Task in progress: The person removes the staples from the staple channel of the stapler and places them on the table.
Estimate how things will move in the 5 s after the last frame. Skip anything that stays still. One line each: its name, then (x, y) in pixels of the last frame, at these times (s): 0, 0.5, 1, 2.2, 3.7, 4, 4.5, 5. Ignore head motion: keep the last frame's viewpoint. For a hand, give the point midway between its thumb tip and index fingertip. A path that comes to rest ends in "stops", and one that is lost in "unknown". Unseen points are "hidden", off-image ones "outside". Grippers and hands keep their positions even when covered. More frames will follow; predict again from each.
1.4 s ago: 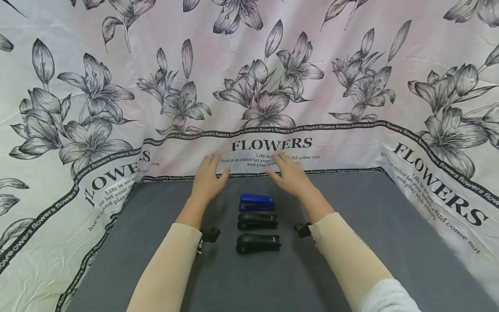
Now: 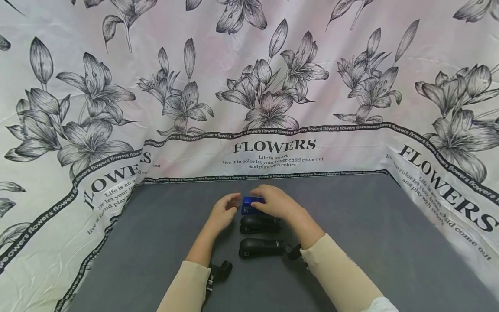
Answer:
blue stapler: (253, 207) (250, 207) (246, 205) (259, 208) (263, 207) (264, 207) (268, 207) (270, 207)
left hand: (242, 200) (243, 205) (248, 208) stops
right hand: (255, 198) (252, 201) (251, 202) (254, 193) (279, 183) (286, 184) (297, 187) (306, 193)

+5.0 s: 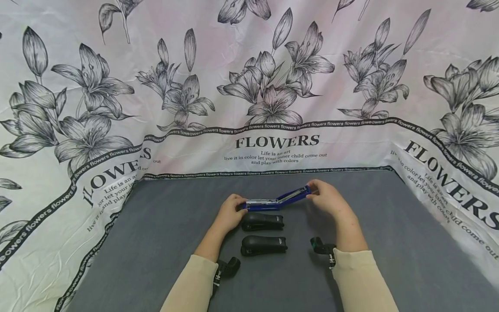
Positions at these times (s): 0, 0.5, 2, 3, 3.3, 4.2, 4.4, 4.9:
blue stapler: (273, 205) (275, 205) (270, 205) (263, 206) (264, 206) (263, 207) (263, 207) (268, 207)
right hand: (309, 190) (312, 196) (278, 194) (270, 203) (270, 201) (266, 197) (266, 196) (270, 194)

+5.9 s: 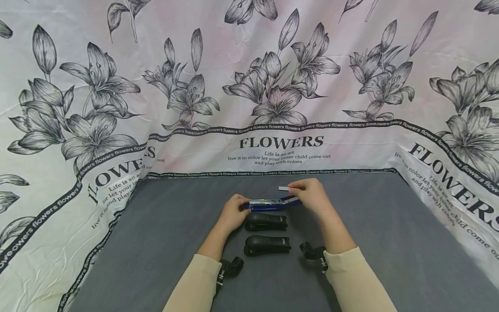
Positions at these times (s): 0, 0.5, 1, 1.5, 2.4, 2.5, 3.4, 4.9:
silver strip of staples: (284, 188) (296, 185) (310, 184) (323, 188) (326, 202) (325, 203) (325, 205) hidden
right hand: (292, 187) (304, 183) (319, 183) (330, 187) (335, 201) (334, 202) (333, 201) (299, 183)

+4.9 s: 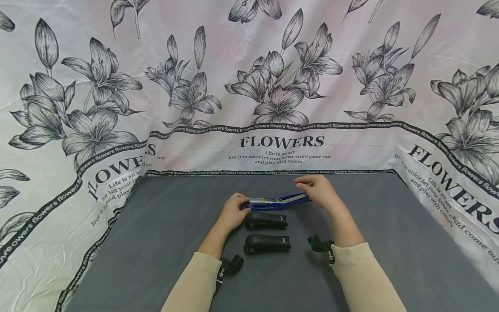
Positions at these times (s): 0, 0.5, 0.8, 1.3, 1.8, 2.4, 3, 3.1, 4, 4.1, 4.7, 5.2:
blue stapler: (277, 205) (274, 205) (272, 205) (269, 206) (268, 208) (268, 207) (267, 208) (267, 208) (271, 206) (271, 206) (274, 205) (276, 204)
silver strip of staples: hidden hidden hidden (256, 200) (255, 201) (255, 201) (254, 200) (254, 200) (257, 197) (259, 196) (267, 190) (279, 185)
right hand: (300, 182) (281, 189) (274, 194) (268, 198) (265, 201) (264, 201) (261, 199) (260, 197) (264, 194) (266, 193) (275, 188) (287, 185)

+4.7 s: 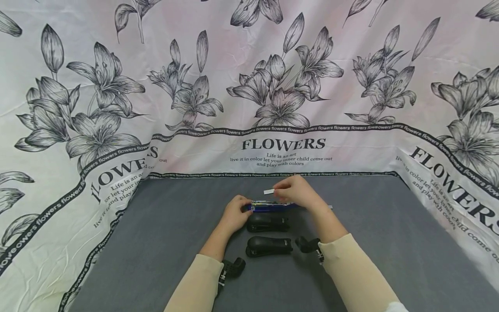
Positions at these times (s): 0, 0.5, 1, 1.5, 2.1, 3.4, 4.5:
silver strip of staples: (269, 192) (281, 187) (294, 186) (307, 185) (324, 189) (343, 205) (343, 207)
right hand: (277, 190) (289, 187) (303, 185) (316, 184) (332, 187) (352, 203) (351, 204)

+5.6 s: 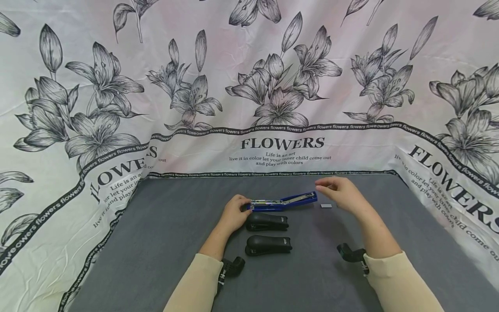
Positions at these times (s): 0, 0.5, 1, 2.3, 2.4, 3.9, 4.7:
blue stapler: (278, 206) (277, 206) (263, 206) (288, 201) stops
black stapler: (267, 223) (267, 223) (267, 223) (255, 224) (255, 224) (254, 221) (267, 223)
left hand: (256, 205) (256, 205) (256, 204) (255, 204) (253, 205) (256, 226) (256, 224)
right hand: (319, 185) (290, 189) (268, 201) (256, 217) (256, 217) (256, 219) (269, 207)

